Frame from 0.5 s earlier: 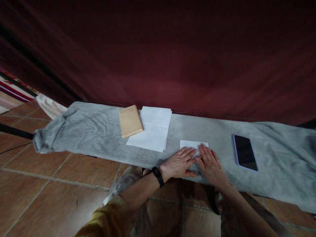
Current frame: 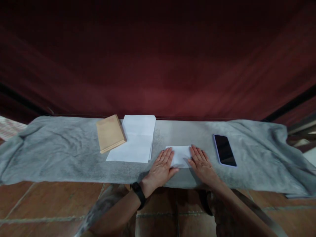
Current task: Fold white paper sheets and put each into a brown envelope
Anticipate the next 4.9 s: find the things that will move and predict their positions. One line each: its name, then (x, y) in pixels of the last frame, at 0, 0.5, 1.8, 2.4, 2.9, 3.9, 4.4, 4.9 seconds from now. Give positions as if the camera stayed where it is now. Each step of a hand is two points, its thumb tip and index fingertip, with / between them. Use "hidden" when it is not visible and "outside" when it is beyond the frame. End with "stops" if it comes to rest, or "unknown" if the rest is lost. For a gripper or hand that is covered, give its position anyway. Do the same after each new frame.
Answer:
left hand: (178, 170)/(175, 153) (175, 161)/(174, 148) (177, 158)/(176, 145) (173, 155)/(168, 144) (179, 168)/(183, 154) (170, 165)/(174, 158) (171, 147)/(168, 151) unknown
right hand: (190, 161)/(190, 148) (193, 158)/(192, 147) (180, 163)/(182, 150) (190, 162)/(191, 149) (183, 171)/(183, 156) (188, 167)/(190, 152) (193, 155)/(190, 155) (192, 153)/(191, 149)

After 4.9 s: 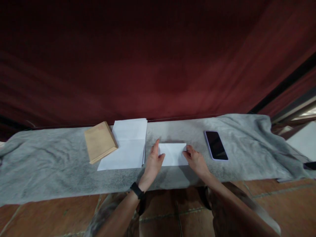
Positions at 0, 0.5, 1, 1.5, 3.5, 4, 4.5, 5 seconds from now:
stack of white paper sheets: (127, 144) (127, 144) (127, 144) (127, 144) hidden (115, 146) stops
stack of brown envelopes: (100, 142) (100, 142) (100, 142) (100, 142) (86, 142) (74, 145) (78, 146) (79, 147)
right hand: (185, 153)/(185, 149) (184, 153)/(183, 146) (170, 168)/(170, 154) (175, 165)/(177, 150) unknown

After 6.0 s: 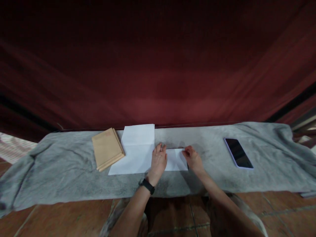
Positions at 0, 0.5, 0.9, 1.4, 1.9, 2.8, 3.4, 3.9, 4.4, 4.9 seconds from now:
folded white paper: (174, 159) (173, 160) (172, 159) (173, 160) (173, 159) (172, 160) (172, 160) (173, 160) (172, 146) (173, 160)
left hand: (165, 155)/(167, 147) (178, 163)/(174, 152) (169, 164)/(170, 152) (170, 162)/(165, 152) (175, 164)/(171, 153) (170, 162)/(166, 151) (167, 163)/(166, 151) (168, 162)/(166, 150) (164, 157)/(169, 152) (169, 172)/(174, 168)
right hand: (185, 152)/(184, 152) (184, 152)/(183, 150) (172, 164)/(170, 153) (179, 162)/(180, 150) (180, 161)/(180, 150) (180, 161)/(180, 150) (177, 160)/(174, 153) (180, 155)/(175, 147) (183, 152)/(179, 152) (187, 169)/(180, 170)

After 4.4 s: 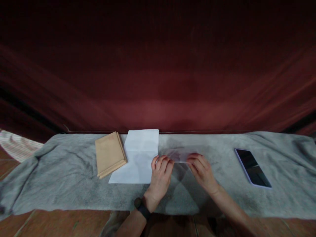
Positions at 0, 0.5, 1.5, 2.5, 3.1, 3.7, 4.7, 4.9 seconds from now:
folded white paper: (178, 156) (178, 171) stops
left hand: (169, 167)/(174, 162) (173, 184)/(178, 180) (177, 175)/(175, 161) (179, 176)/(174, 161) (174, 177)/(171, 162) (179, 180)/(180, 165) (178, 179)/(176, 164) (180, 180)/(180, 166)
right hand: (189, 164)/(185, 163) (193, 182)/(185, 182) (183, 171)/(180, 161) (181, 164)/(178, 159) (181, 178)/(182, 163) (183, 178)/(183, 164) (184, 182)/(183, 168) (187, 181)/(185, 166)

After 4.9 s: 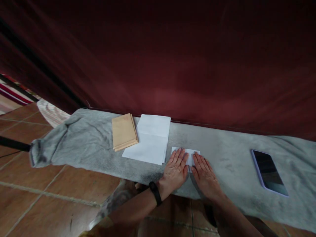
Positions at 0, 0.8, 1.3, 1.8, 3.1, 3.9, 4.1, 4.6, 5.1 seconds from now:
left hand: (186, 167)/(188, 155) (188, 169)/(190, 156) (185, 167)/(187, 153) (186, 166)/(180, 149) (183, 172)/(190, 164) (177, 150)/(174, 139) (173, 153)/(176, 140) (189, 166)/(187, 153) (186, 165)/(186, 152)
right hand: (193, 169)/(194, 156) (195, 164)/(193, 151) (187, 166)/(188, 153) (196, 164)/(198, 151) (206, 166)/(195, 156) (199, 158)/(200, 164) (197, 159)/(196, 160) (199, 160)/(196, 152) (188, 164)/(187, 153)

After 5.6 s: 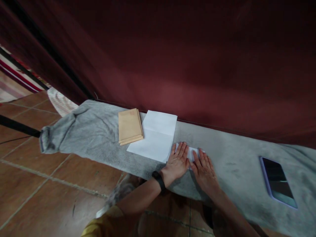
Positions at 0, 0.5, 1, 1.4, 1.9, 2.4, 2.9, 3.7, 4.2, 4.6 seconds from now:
left hand: (189, 160)/(189, 148) (190, 161)/(189, 149) (192, 164)/(190, 150) (194, 166)/(188, 149) (194, 168)/(188, 148) (194, 170)/(190, 150) (191, 166)/(190, 150) (184, 159)/(185, 148) (186, 160)/(183, 147) (193, 165)/(189, 152)
right hand: (193, 166)/(192, 154) (197, 167)/(192, 155) (196, 166)/(199, 153) (198, 170)/(204, 157) (200, 172)/(205, 160) (205, 170)/(201, 163) (196, 165)/(196, 154) (191, 162)/(193, 151) (196, 161)/(201, 150) (198, 161)/(200, 151)

